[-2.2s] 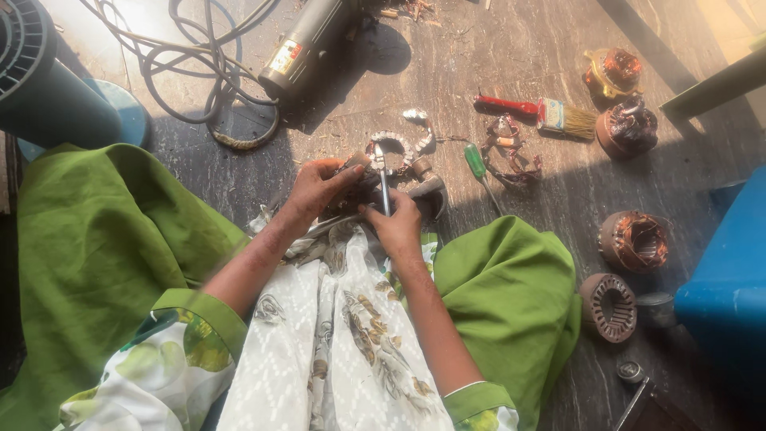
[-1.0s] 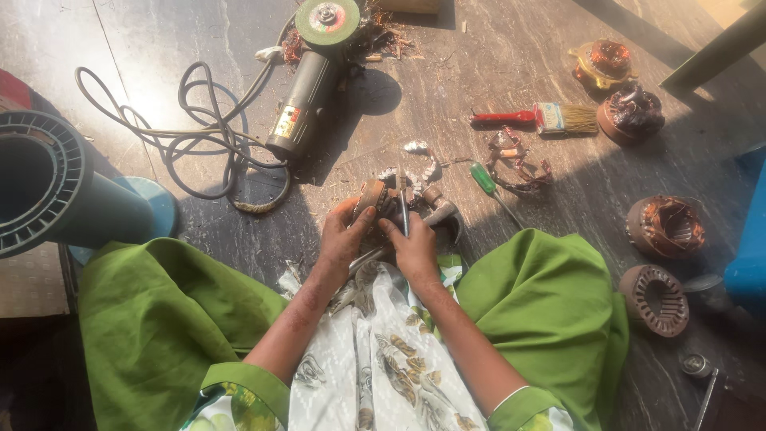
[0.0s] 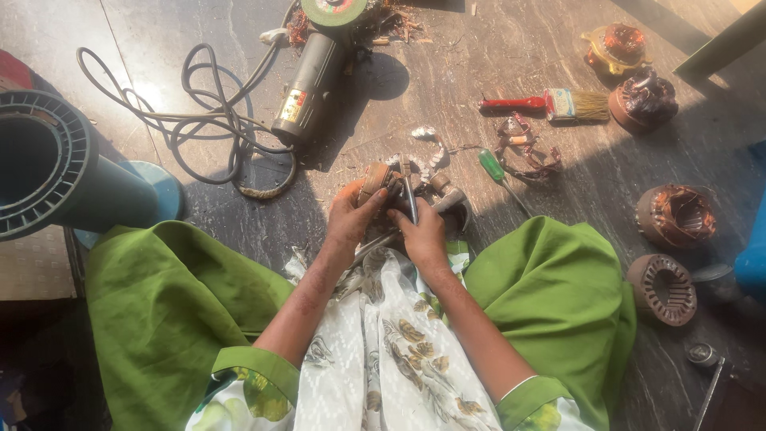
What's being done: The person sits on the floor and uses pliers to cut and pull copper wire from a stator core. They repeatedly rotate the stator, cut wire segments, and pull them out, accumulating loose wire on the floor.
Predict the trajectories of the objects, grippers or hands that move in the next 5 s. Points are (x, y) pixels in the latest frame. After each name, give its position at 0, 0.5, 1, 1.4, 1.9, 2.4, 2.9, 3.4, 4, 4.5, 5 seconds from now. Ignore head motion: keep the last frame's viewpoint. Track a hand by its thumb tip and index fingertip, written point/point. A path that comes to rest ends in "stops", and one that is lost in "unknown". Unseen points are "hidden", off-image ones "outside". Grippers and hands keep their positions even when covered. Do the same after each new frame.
metal cutting pliers: (409, 196) (411, 193) (412, 195) (412, 198) (415, 198) (413, 198) (413, 199) (425, 213) (387, 221) (388, 218) (393, 213)
left hand: (383, 192)/(382, 188) (386, 191)/(384, 186) (387, 193)/(383, 186) (387, 195)/(385, 190) (387, 198)/(383, 193) (389, 197)/(383, 191) (388, 198)/(382, 194) (386, 198)/(382, 190) (356, 176)/(359, 175) (359, 168)/(366, 170) (365, 172)/(356, 171)
right hand: (391, 212)/(399, 208) (393, 210)/(401, 206) (393, 211)/(402, 207) (393, 214)/(402, 209) (399, 217)/(400, 211) (399, 218)/(399, 212) (402, 221)/(400, 215) (418, 233)/(409, 231) (401, 241)/(395, 264) (393, 235)/(388, 255) (381, 228)/(385, 236)

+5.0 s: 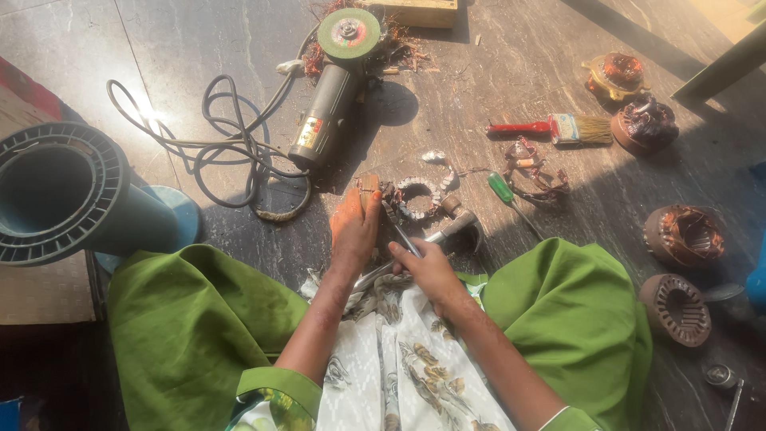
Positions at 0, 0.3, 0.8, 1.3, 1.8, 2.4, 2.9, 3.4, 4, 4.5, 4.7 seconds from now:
small stator core with copper windings: (375, 201) (369, 217) (366, 211) (374, 231) (377, 203) (370, 216) (378, 216) stops
metal cutting pliers: (402, 233) (394, 248) (391, 243) (405, 250) (430, 236) (407, 247) (405, 243) (404, 242) (404, 246) stops
left hand: (375, 193)/(365, 192) (345, 191)/(356, 207) (333, 188)/(354, 212) (377, 198)/(382, 221) (383, 204)/(382, 201) (360, 187)/(371, 206) (364, 188)/(375, 214) (368, 189)/(373, 203) stops
right hand: (390, 248)/(394, 256) (380, 278)/(392, 273) (385, 278)/(394, 262) (409, 273)/(402, 262) (429, 267)/(427, 259) (411, 276)/(404, 264) (408, 270)/(403, 266) (400, 261)/(404, 247) (406, 276)/(406, 262) stops

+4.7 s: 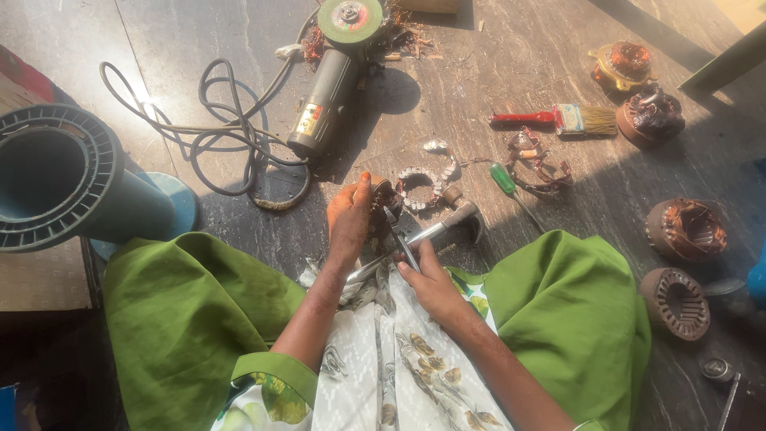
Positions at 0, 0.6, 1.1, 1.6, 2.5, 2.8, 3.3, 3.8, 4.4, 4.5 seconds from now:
metal cutting pliers: (402, 241) (400, 237) (400, 236) (398, 242) (395, 237) (395, 238) (386, 236) (389, 237) stops
right hand: (401, 265)/(402, 254) (400, 262)/(403, 251) (396, 260)/(405, 248) (394, 263)/(394, 250) (390, 254)/(391, 250) (390, 254)/(392, 248) (383, 252)/(386, 246) (386, 258)/(391, 244) stops

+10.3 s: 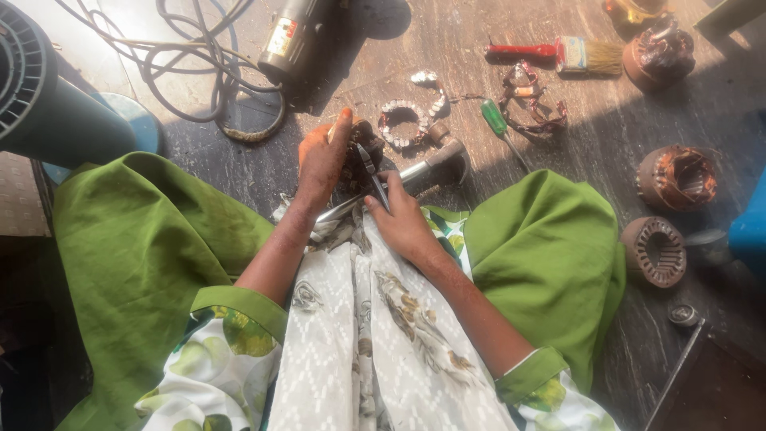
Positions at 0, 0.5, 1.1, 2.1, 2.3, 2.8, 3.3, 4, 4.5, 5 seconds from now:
small stator core with copper windings: (359, 151) (362, 154) (362, 166) (376, 151) (368, 146) (369, 145) (372, 142) (372, 135) (375, 138) (369, 162)
metal cutting pliers: (375, 178) (379, 182) (380, 193) (424, 186) (419, 196) (403, 185) (394, 194) (395, 192) (393, 191) (379, 190)
copper wire clump with cream sleeve: hidden hidden hidden (411, 128) (396, 137) (394, 130) (401, 129) (403, 120) (403, 121) (391, 146)
left hand: (344, 113)/(355, 132) (349, 115)/(357, 132) (353, 121)/(367, 148) (364, 125)/(377, 144) (354, 120)/(365, 133) (353, 117)/(362, 130) (359, 115)/(365, 130) (362, 108)/(370, 125) (366, 112)/(370, 125) (351, 116)/(360, 147)
right hand: (370, 198)/(381, 180) (375, 203)/(389, 187) (358, 221)/(368, 211) (423, 181)/(406, 173) (410, 204)/(405, 188) (399, 213)/(389, 186) (390, 216)/(371, 192) (389, 201)/(373, 183) (388, 200)/(373, 185) (370, 217)/(372, 217)

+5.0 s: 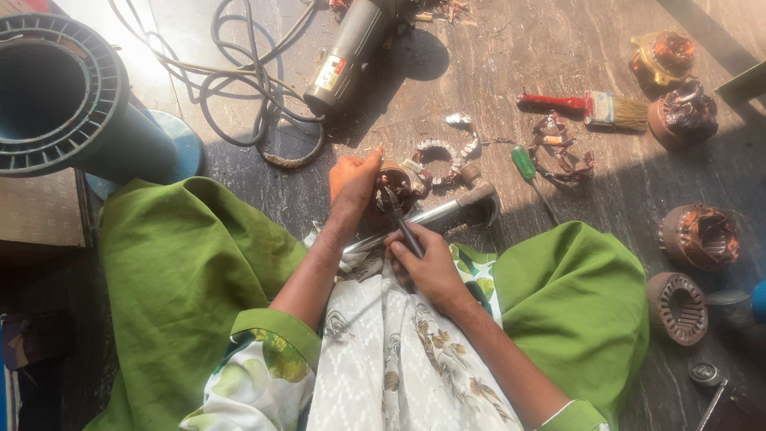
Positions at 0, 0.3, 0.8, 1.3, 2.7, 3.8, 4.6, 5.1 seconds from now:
metal cutting pliers: (401, 220) (405, 231) (405, 215) (407, 203) (407, 213) (422, 243) (414, 236) (415, 237)
copper wire clump with cream sleeve: (414, 177) (422, 182) (411, 165) (387, 169) (391, 172) (435, 156) stops
left hand: (378, 146)/(383, 176) (393, 154)/(401, 174) (375, 138)/(388, 163) (368, 137)/(390, 152) (368, 150)/(379, 179) (373, 150)/(384, 163) (400, 158)/(398, 177) (401, 159)/(398, 177)
right hand: (390, 247)/(392, 246) (387, 275)/(411, 261) (386, 258)/(410, 248) (385, 237)/(408, 234) (389, 238)/(397, 240) (421, 262)/(405, 241) (418, 245)/(400, 234) (422, 242)/(402, 233)

